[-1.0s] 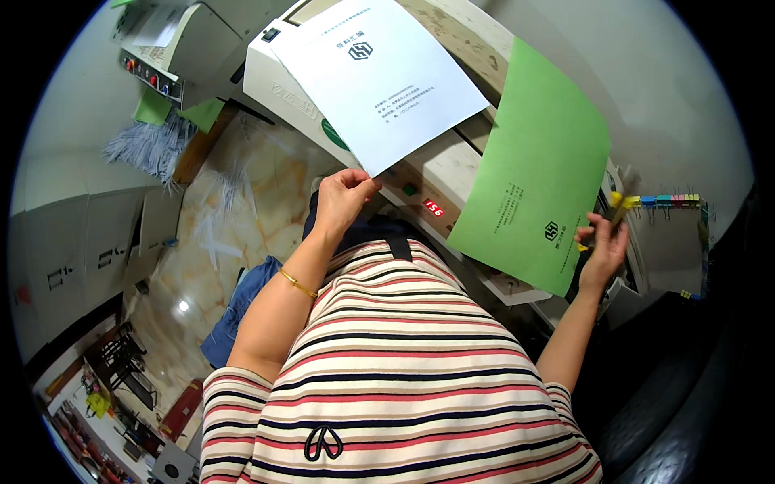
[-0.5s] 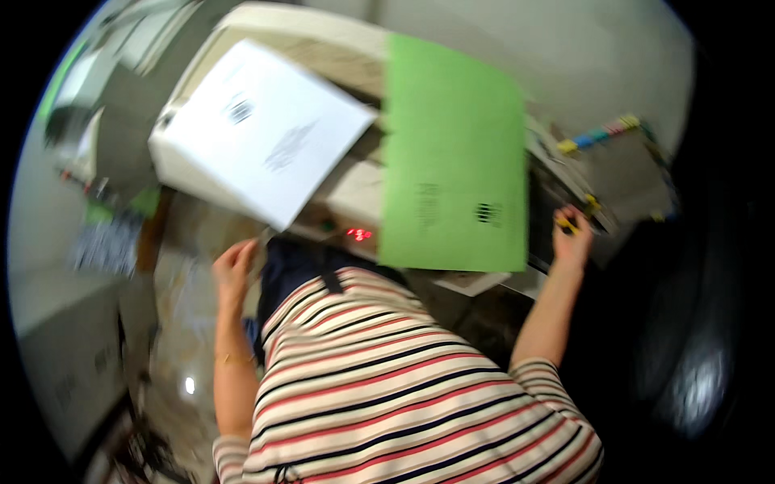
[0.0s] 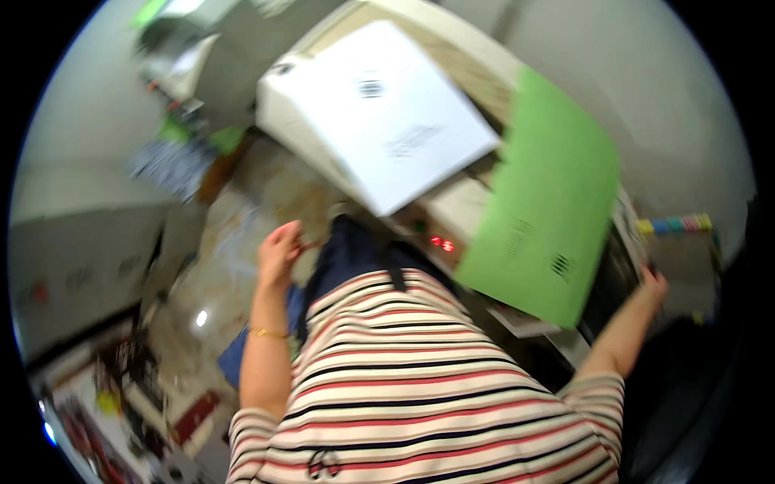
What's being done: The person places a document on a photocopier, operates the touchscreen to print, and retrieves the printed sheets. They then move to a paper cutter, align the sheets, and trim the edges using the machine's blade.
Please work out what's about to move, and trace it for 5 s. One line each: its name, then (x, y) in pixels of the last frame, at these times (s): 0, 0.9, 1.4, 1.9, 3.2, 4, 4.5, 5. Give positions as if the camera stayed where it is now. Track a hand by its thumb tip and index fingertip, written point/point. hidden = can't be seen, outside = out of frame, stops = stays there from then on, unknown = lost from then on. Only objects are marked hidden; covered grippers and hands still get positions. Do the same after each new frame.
thick stack of white printed pages: (390, 115) (390, 115) (390, 110) (394, 108) (396, 114) (392, 119) (395, 141) (487, 59)
left hand: (294, 224)/(299, 226) (103, 174)/(102, 175) (277, 146)/(289, 146) (315, 109)/(323, 106) (271, 123)/(274, 128) (208, 143)/(220, 145) (307, 100)/(326, 89) (396, 10)/(412, 4)
right hand: (652, 257)/(653, 256) (624, 285)/(630, 279) (419, 211)/(421, 206) (423, 189)/(430, 187) (426, 196)/(429, 193) (419, 187)/(433, 176) (443, 228)/(465, 207) (532, 128)/(543, 121)

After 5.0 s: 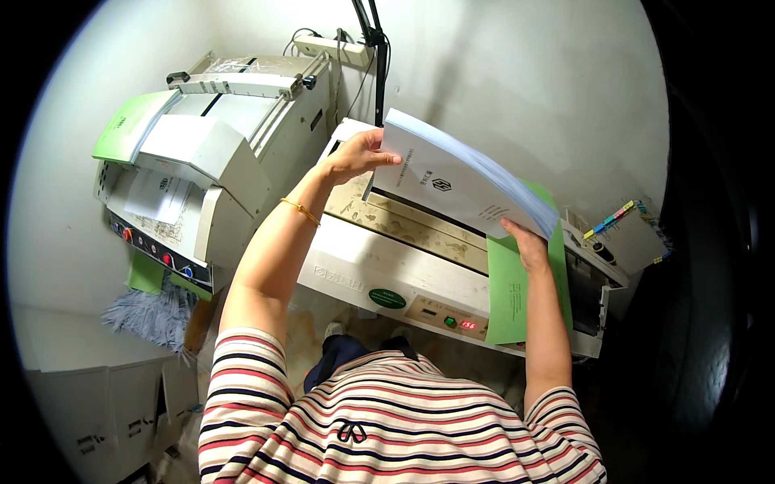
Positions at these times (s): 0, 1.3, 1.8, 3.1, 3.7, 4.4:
thick stack of white printed pages: (460, 179) (463, 195) (444, 203) (427, 197) stops
left hand: (401, 161)/(404, 148) (410, 170)/(414, 159) (385, 187)/(386, 174) (313, 240)/(310, 230) (314, 238)/(303, 241) (315, 237)/(304, 241)
right hand: (503, 221)/(506, 210) (498, 232)/(502, 224) (488, 233)/(496, 224) (438, 202)/(433, 184) (438, 208)/(436, 185) (442, 206)/(440, 185)

